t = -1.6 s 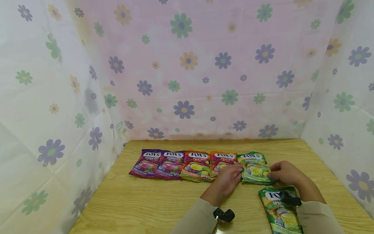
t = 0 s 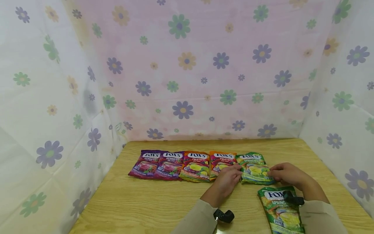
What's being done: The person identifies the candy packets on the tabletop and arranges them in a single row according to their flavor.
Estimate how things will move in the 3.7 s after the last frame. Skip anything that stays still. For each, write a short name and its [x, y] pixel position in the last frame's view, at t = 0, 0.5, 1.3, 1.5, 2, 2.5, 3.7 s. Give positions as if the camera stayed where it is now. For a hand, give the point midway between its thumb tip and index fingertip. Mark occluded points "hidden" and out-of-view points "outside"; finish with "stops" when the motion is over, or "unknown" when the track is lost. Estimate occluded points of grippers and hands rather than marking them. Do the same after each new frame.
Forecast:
left hand: [237, 167] [239, 168] [248, 189] [253, 200] [259, 208] [262, 209] [264, 204]
right hand: [264, 172] [266, 172] [279, 178] [286, 180] [298, 192] [293, 197] [299, 199]

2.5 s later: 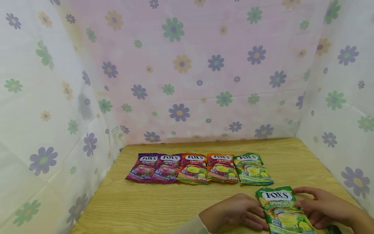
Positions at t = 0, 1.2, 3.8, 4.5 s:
green Fox's candy packet: [284, 211] [286, 210] [280, 171] [279, 168]
left hand: [260, 210] [261, 204] [261, 168] [259, 167]
right hand: [291, 196] [296, 199] [288, 162] [285, 163]

